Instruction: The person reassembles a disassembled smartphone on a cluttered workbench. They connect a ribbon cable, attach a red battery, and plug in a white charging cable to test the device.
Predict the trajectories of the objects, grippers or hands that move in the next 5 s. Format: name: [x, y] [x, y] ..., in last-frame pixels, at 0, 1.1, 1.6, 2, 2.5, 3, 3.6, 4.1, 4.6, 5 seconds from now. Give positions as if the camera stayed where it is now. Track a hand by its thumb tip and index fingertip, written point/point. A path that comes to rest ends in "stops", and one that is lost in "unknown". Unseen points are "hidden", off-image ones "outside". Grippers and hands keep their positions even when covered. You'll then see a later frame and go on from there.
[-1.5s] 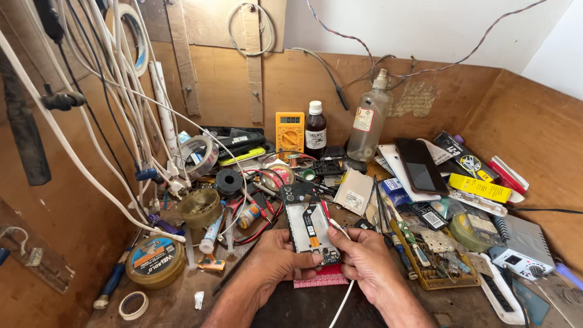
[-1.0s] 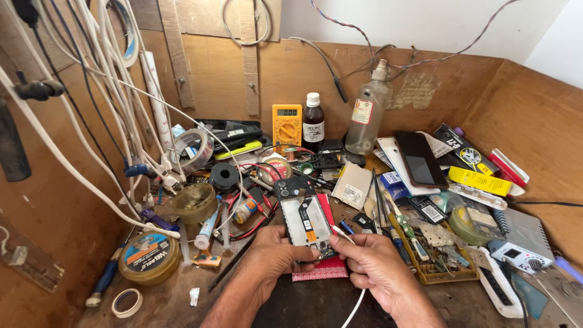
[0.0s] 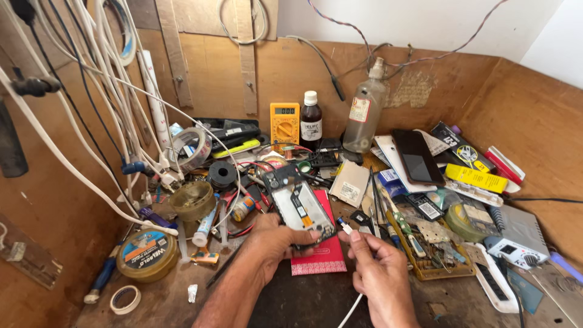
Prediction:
opened smartphone: [299, 206] [300, 196] [303, 196] [301, 196] [308, 199] [313, 229] [314, 226] [312, 228] stops
white charging cable: [348, 230] [333, 231] [334, 234] [333, 234] [332, 244] [325, 272] [317, 275] stops
left hand: [316, 234]/[312, 223] [325, 221]/[319, 214] [327, 226]/[321, 217] [328, 226]/[321, 220] [326, 232]/[321, 221] [326, 258]/[325, 241] [302, 244]/[294, 228] [293, 249]/[285, 228] [303, 260]/[286, 228] [300, 262]/[284, 227]
right hand: [355, 234]/[341, 237] [337, 238]/[333, 239] [336, 239]/[333, 240] [335, 240]/[331, 241] [347, 244]/[347, 239] [341, 246]/[343, 247] [337, 247]/[339, 243] [334, 253]/[334, 239] [333, 262]/[334, 245] [332, 257]/[334, 243]

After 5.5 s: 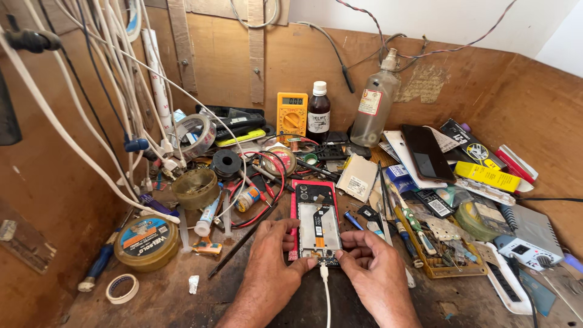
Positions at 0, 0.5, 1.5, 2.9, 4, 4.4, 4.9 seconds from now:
red multimeter probe: hidden hidden hidden hidden hidden [273, 188] [255, 112]
left hand: [312, 263]/[297, 221] [311, 261]/[297, 221] [254, 192]/[256, 194] [253, 163]/[247, 157] [269, 161]/[261, 157] [273, 163]/[269, 167] [263, 113]/[254, 117]

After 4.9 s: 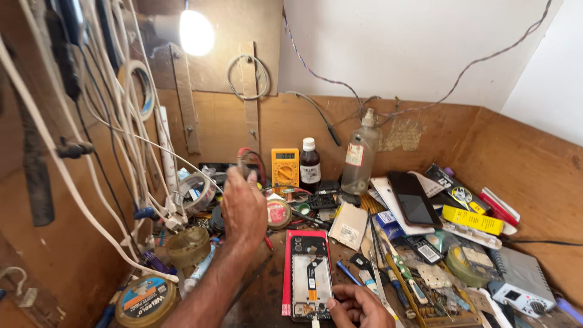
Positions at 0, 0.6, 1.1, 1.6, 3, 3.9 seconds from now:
red multimeter probe: [246, 173] [274, 209] [304, 220] [268, 232] stops
black multimeter probe: [242, 173] [296, 237] [318, 242] [343, 232] [340, 243] [338, 244]
left hand: [252, 174]/[245, 177] [287, 216]/[294, 217] [310, 228]/[321, 227] [275, 225]/[278, 215] [285, 239]/[281, 236] [285, 240]/[281, 241]
right hand: [331, 296]/[339, 288] [320, 249]/[315, 241] [310, 249]/[309, 252] [352, 241]/[339, 255] [319, 249]/[319, 246] [319, 252]/[320, 247]

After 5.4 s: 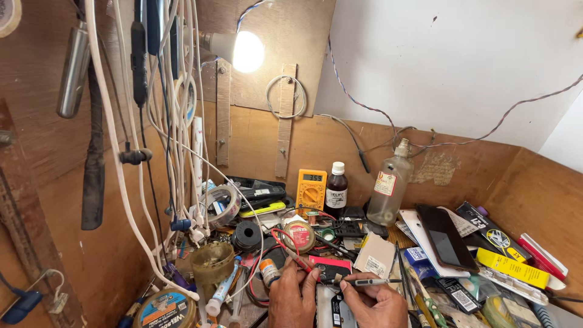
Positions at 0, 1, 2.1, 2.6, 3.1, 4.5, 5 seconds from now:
red multimeter probe: [299, 261] [299, 261] [300, 262] [321, 268] [346, 247] [279, 263] [279, 263]
black multimeter probe: [367, 282] [367, 284] [370, 282] [375, 276] [362, 270] [280, 235] hidden
left hand: [312, 271]/[309, 268] [312, 272]/[308, 269] [314, 268]/[309, 266] [334, 274]/[331, 261] [354, 267]/[347, 259] [313, 274]/[312, 268] [324, 291]/[323, 277]
right hand: [345, 286]/[347, 280] [345, 287]/[347, 281] [347, 284]/[347, 278] [356, 280]/[355, 270] [355, 284]/[354, 267] [372, 271]/[375, 270] [371, 274]/[376, 270]

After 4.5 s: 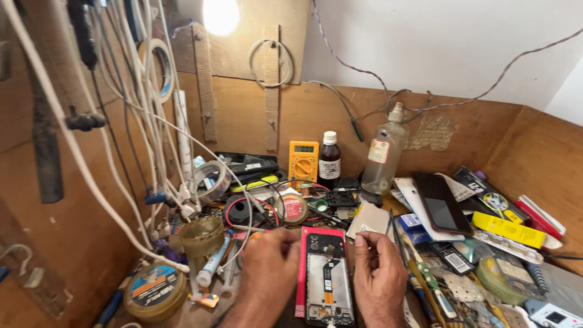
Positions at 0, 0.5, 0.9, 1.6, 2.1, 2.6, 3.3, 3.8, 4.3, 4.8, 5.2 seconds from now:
red phone battery: hidden hidden outside outside [108, 317] [341, 308] [395, 268] [393, 264] [344, 272] [336, 271] [335, 268]
left hand: [297, 244]/[297, 239] [306, 260]/[305, 246] outside outside [84, 325]/[94, 319] [320, 283]/[322, 280] [314, 226]/[321, 233] [306, 244]/[306, 223] [306, 254]/[303, 214] [312, 250]/[308, 212] [309, 259]/[308, 211]
right hand: [358, 239]/[362, 237] [358, 241]/[363, 238] [370, 230]/[375, 231] [373, 233]/[373, 234] [402, 254]/[397, 250] outside/[364, 296] [403, 275]/[393, 258] [403, 271]/[399, 253] [353, 290]/[349, 273] [345, 289]/[342, 275] [336, 293]/[339, 276]

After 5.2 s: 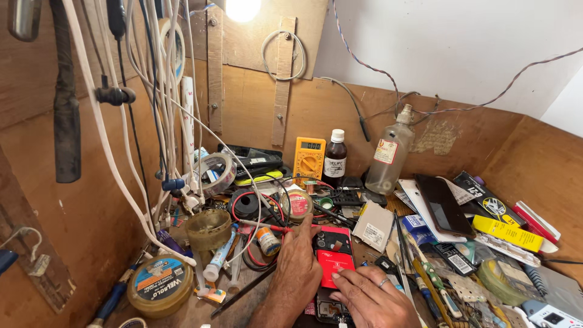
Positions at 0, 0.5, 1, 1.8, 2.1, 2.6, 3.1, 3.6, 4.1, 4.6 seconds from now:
left hand: [307, 259]/[308, 208] [317, 254]/[311, 216] [311, 255]/[311, 218] [307, 259]/[309, 219] [307, 262]/[309, 221] [309, 255]/[310, 215] [331, 265]/[308, 212] stops
right hand: [336, 297]/[340, 278] [338, 300]/[335, 277] [343, 301]/[333, 279] [344, 298]/[331, 280] [340, 298]/[332, 280] [339, 291]/[335, 285] [348, 287]/[339, 280] [389, 268]/[370, 256] [373, 260]/[366, 249] [360, 259]/[353, 236]

